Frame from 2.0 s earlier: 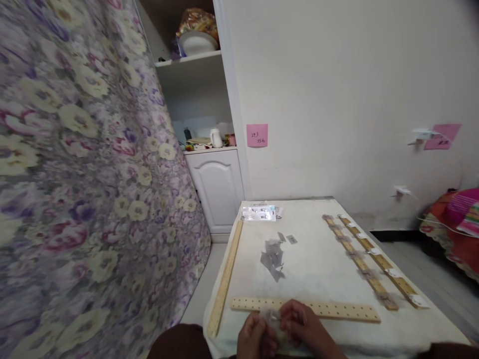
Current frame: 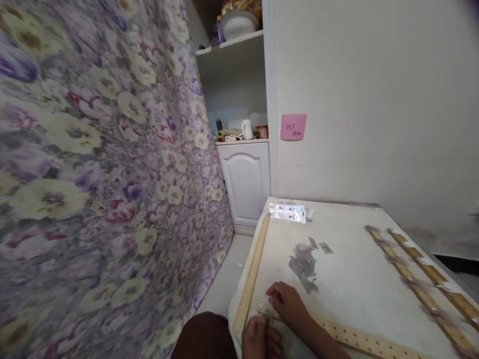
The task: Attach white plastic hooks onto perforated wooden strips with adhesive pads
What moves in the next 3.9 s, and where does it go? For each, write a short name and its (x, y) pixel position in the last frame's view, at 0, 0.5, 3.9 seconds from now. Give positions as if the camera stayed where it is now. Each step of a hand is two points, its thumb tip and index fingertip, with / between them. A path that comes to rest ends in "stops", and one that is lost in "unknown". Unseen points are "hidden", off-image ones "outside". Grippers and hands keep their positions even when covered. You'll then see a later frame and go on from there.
right hand: (275, 301)/(269, 297) (272, 298)/(266, 295) (327, 325)/(318, 324)

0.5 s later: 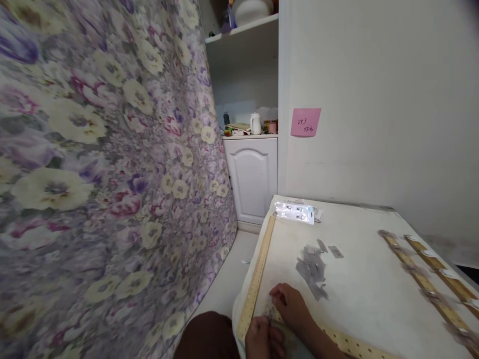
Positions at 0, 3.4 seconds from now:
right hand: (279, 301)/(272, 298) (341, 338)/(330, 336)

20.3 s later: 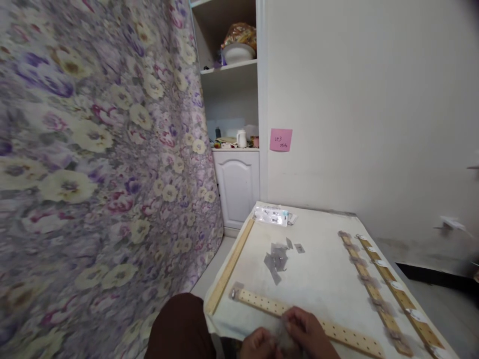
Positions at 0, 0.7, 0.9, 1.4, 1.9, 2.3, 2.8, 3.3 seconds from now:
clear adhesive hook: (279, 332) (256, 300) stops
right hand: (285, 325)/(285, 327) (265, 295)/(258, 292) (264, 294)/(258, 291) (264, 295)/(258, 289) (262, 299)/(259, 290) stops

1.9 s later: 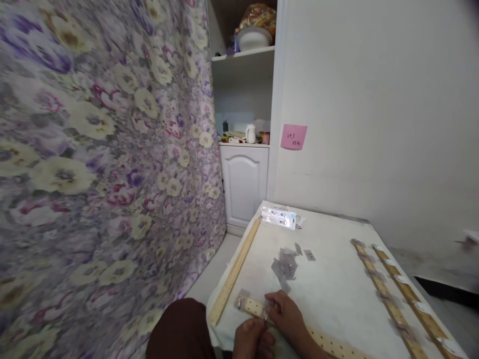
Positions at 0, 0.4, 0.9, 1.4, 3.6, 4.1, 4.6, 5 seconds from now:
clear adhesive hook: hidden hidden hidden hidden (297, 351) (303, 343) (299, 339) (298, 326)
right hand: (271, 310)/(266, 299) (270, 311)/(267, 300) (271, 311)/(267, 300) (270, 311)/(267, 300) outside/(304, 358) (313, 330)/(308, 323) (307, 329)/(302, 328) (303, 319)/(296, 317)

